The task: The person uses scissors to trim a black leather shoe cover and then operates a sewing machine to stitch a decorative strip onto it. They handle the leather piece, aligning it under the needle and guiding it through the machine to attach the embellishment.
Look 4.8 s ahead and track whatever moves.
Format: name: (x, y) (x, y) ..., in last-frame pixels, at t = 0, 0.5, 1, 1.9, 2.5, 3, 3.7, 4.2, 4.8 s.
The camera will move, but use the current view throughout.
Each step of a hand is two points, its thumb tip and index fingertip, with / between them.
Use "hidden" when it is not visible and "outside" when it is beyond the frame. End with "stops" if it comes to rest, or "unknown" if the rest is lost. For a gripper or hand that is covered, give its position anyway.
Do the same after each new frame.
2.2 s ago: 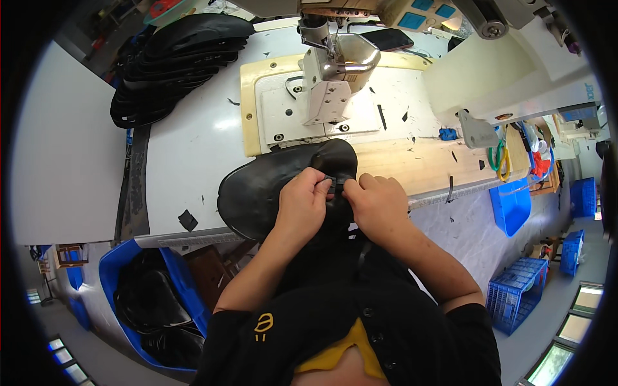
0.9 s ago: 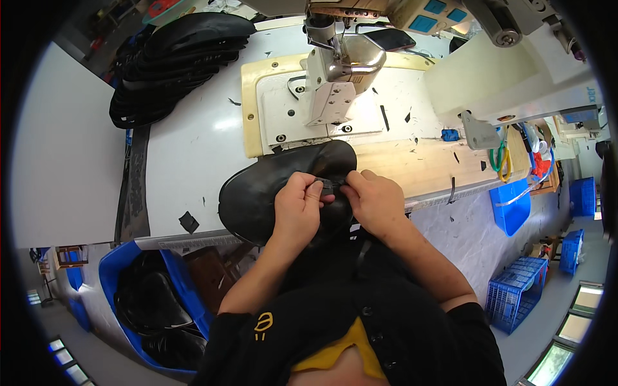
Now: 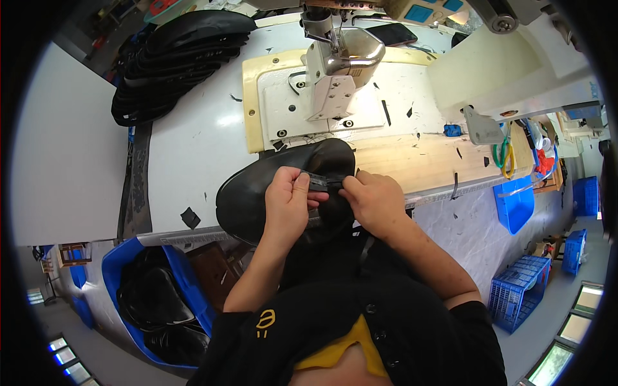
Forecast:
small dark strip of trimming: (320, 182) (317, 185) (315, 183) (309, 187) (315, 191) (308, 192) (298, 192) stops
left hand: (304, 172)/(308, 176) (306, 177)/(307, 181) (301, 173)/(304, 177) (296, 179)/(301, 182) (305, 187)/(307, 186) (294, 188)/(296, 189) (273, 183)/(284, 185) stops
right hand: (342, 195)/(353, 192) (340, 194)/(348, 189) (337, 195)/(346, 190) (335, 189)/(344, 182) (331, 189)/(341, 185) (330, 189)/(339, 183) (332, 196)/(339, 191) (326, 190)/(337, 185) (325, 190)/(332, 186)

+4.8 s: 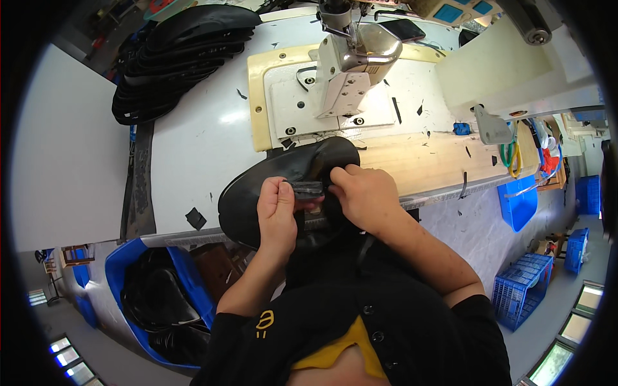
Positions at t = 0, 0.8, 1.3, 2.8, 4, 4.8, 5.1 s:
left hand: (283, 182)/(294, 182) (279, 180)/(289, 180) (282, 180)/(291, 181) (288, 182)/(296, 182) (312, 210)/(310, 191) (303, 213)/(305, 206) (303, 213)/(305, 206)
right hand: (334, 189)/(342, 185) (334, 197)/(342, 190) (335, 197)/(343, 192) (328, 200)/(331, 195) (327, 201)/(333, 194) (336, 202)/(334, 200) (336, 200)/(334, 198)

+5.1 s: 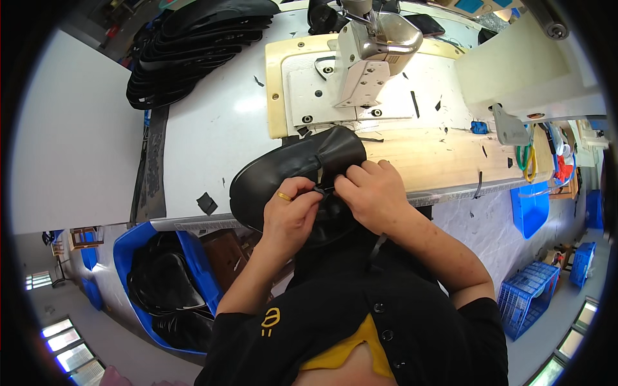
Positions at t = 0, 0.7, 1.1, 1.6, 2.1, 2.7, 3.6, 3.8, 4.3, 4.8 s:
black leather shoe upper with flower ornaments: (295, 175) (295, 175) (290, 186) (295, 198) (312, 137) (286, 160) (193, 168) (196, 157) (232, 140) (273, 132)
small black thread snips: hidden hidden hidden hidden (350, 126) (358, 97) (280, 91) (256, 91) (312, 105) (348, 116)
small dark strip of trimming: (318, 191) (320, 191) (308, 228) hidden hidden hidden hidden hidden hidden hidden
left hand: (316, 202)/(318, 195) (314, 203)/(318, 196) (308, 236)/(305, 233) (286, 261)/(288, 253) (304, 225)/(300, 131) (247, 183)/(248, 148) (163, 158)/(161, 132) (174, 139)/(176, 108) (229, 124)/(229, 104) (286, 125)/(283, 104)
right hand: (349, 191)/(348, 189) (345, 192)/(342, 189) (338, 188)/(340, 178) (342, 177)/(354, 171) (322, 159)/(300, 145) (326, 89)/(303, 99) (230, 133)/(241, 131) (211, 117)/(219, 112) (283, 135)/(294, 128) (323, 130)/(328, 97)

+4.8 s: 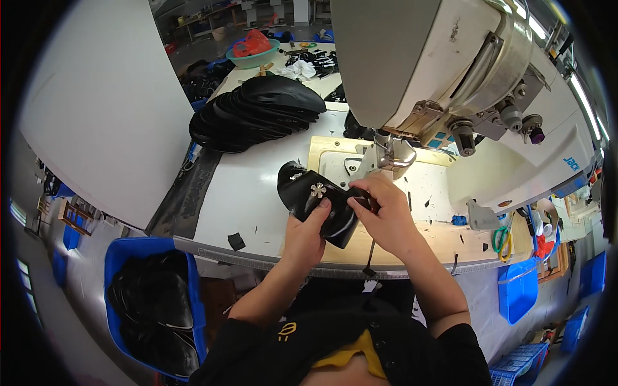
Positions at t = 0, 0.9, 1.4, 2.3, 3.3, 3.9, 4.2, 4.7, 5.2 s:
black leather shoe upper with flower ornaments: (317, 201) (313, 199) (312, 197) (310, 202) (415, 223) (401, 246) (404, 248) (388, 228) (407, 239)
small black thread snips: (365, 201) (377, 203) (374, 206) (368, 212) (476, 208) (456, 233) (463, 239) (470, 248) (469, 246)
left hand: (326, 198)/(325, 185) (334, 200)/(334, 195) (338, 202)/(334, 197) (283, 220)/(277, 224) (193, 240)/(201, 259) (404, 245)/(412, 218) (429, 222)/(431, 223) (437, 226)/(438, 227) (443, 219)/(444, 222)
right hand: (348, 206)/(356, 187) (357, 204)/(348, 202) (342, 234)/(349, 232) (345, 205)/(356, 207) (462, 196)/(457, 197) (439, 230)/(433, 235) (445, 238)/(445, 241) (460, 253)/(461, 240) (451, 249)/(463, 237)

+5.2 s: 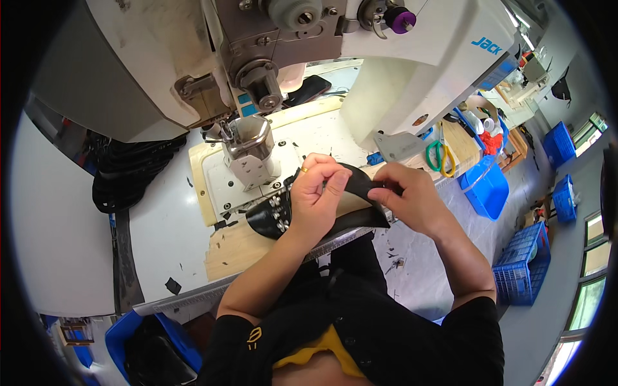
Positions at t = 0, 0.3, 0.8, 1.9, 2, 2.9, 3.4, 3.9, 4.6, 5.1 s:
black leather shoe upper with flower ornaments: (323, 205) (323, 252) (324, 251) (198, 89) stops
small black thread snips: (391, 187) (370, 216) (364, 235) hidden hidden (278, 197) (286, 214) (288, 216) (289, 216) (300, 204)
square black leather scrap: (173, 287) (173, 287) (173, 287) (173, 287) (173, 287) (173, 287) (177, 285) (176, 288) (194, 309) hidden
small dark strip of trimming: hidden hidden hidden (155, 256) (156, 257) (173, 272) (177, 277) (178, 284) (194, 307) hidden
left hand: (341, 173)/(345, 176) (345, 240)/(335, 201) (324, 236)/(320, 228) (155, 255)/(152, 247) (157, 255)/(153, 249) (175, 279)/(170, 273) (178, 284)/(171, 273) (184, 288)/(173, 278) (194, 313)/(196, 294) (257, 336)/(252, 334)
right hand: (369, 199)/(379, 180) (354, 230)/(358, 199) (344, 247)/(350, 215) (186, 51)/(196, 43) (176, 74)/(183, 66) (261, 200)/(257, 201) (269, 216)/(264, 215) (272, 222)/(267, 219) (273, 223)/(268, 220) (282, 212)/(276, 208)

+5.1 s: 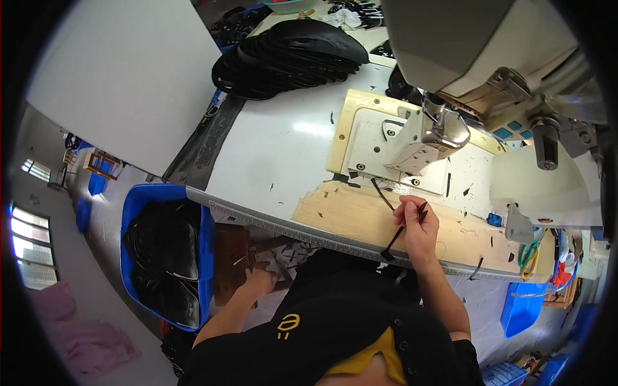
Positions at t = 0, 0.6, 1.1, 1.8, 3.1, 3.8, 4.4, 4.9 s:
black leather shoe upper with flower ornaments: (404, 87) hidden hidden hidden (393, 227) (434, 186) stops
small black thread snips: (421, 212) hidden hidden hidden (436, 204) (464, 191) (463, 190) (457, 182)
left hand: (276, 282)/(272, 276) (283, 258)/(286, 252) (341, 177)/(343, 169) (333, 93)/(336, 86) (398, 214)/(403, 174) (403, 156)/(429, 159) (404, 157)/(434, 157) (404, 160)/(432, 152)
right hand: (402, 207)/(399, 200) (374, 245)/(362, 230) (391, 242)/(392, 236) (435, 288)/(434, 281) (407, 200)/(416, 185) (468, 184)/(464, 153) (468, 176)/(463, 145) (469, 170)/(466, 146)

